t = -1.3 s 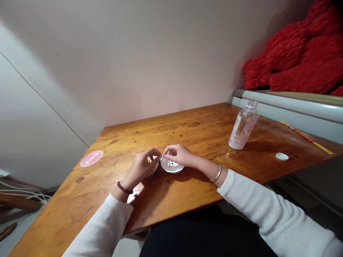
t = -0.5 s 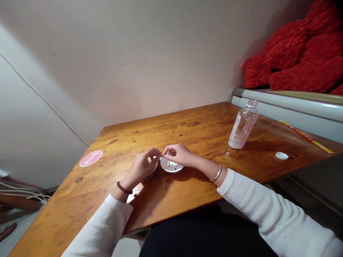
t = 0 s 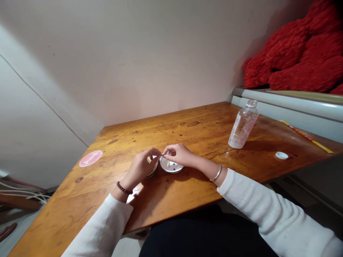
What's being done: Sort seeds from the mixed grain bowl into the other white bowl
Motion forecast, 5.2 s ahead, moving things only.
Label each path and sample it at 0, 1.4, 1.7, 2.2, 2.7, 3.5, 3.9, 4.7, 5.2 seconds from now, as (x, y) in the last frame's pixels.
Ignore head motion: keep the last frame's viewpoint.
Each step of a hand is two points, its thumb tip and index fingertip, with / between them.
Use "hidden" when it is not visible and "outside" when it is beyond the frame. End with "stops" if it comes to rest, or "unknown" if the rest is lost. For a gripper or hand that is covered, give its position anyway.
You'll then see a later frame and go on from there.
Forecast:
left hand: (159, 157)/(161, 156) (155, 152)/(153, 156) (152, 160)/(146, 163) (149, 157)/(148, 158) (149, 158)/(149, 158) (152, 160)/(149, 161) (148, 159)/(150, 158) (156, 155)/(155, 157) (161, 157)/(159, 154)

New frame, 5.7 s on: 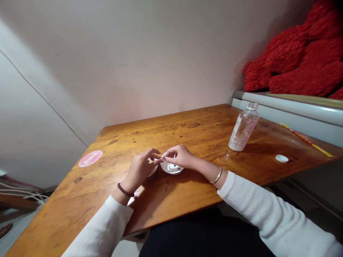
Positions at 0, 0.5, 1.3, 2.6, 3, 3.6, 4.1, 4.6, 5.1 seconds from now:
left hand: (161, 158)/(159, 155) (161, 159)/(161, 159) (152, 159)/(149, 162) (149, 160)/(144, 161) (152, 161)/(147, 166) (152, 160)/(149, 162) (157, 158)/(158, 157) (160, 159)/(160, 157) (160, 159)/(161, 158)

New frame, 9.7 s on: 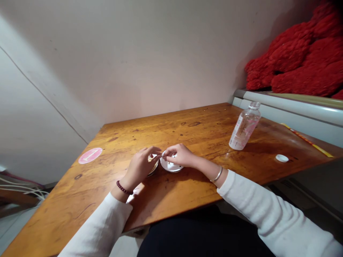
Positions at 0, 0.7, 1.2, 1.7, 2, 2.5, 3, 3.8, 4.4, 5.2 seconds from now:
left hand: (160, 157)/(161, 153) (163, 157)/(161, 151) (151, 157)/(148, 159) (152, 159)/(150, 161) (151, 159)/(150, 161) (152, 158)/(151, 159) (160, 156)/(159, 154) (159, 155)/(160, 154) (151, 158)/(149, 160) (152, 157)/(150, 159)

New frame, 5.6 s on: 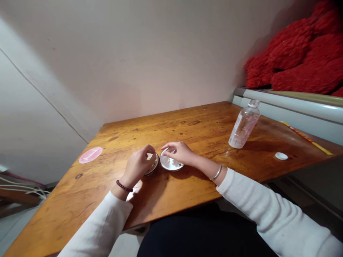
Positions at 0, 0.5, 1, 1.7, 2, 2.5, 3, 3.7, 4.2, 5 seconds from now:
left hand: (155, 155)/(154, 154) (160, 154)/(158, 150) (160, 155)/(160, 150) (150, 158)/(149, 160) (152, 158)/(148, 161) (151, 158)/(147, 162) (159, 154)/(158, 152) (161, 154)/(159, 151) (155, 152)/(155, 149) (155, 160)/(152, 166)

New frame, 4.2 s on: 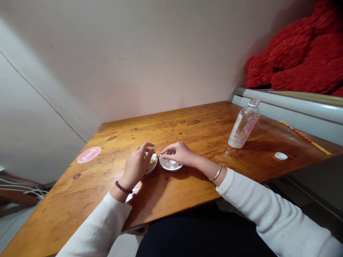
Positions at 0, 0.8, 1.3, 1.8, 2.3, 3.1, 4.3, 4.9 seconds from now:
small seed: hidden hidden hidden hidden (152, 156) (153, 153) (161, 155) (160, 156)
left hand: (154, 151)/(154, 148) (154, 160)/(151, 166) (153, 159)/(150, 163) (152, 159)/(150, 159) (152, 158)/(150, 158) (152, 154)/(152, 153) (160, 156)/(159, 153) (158, 156)/(158, 155)

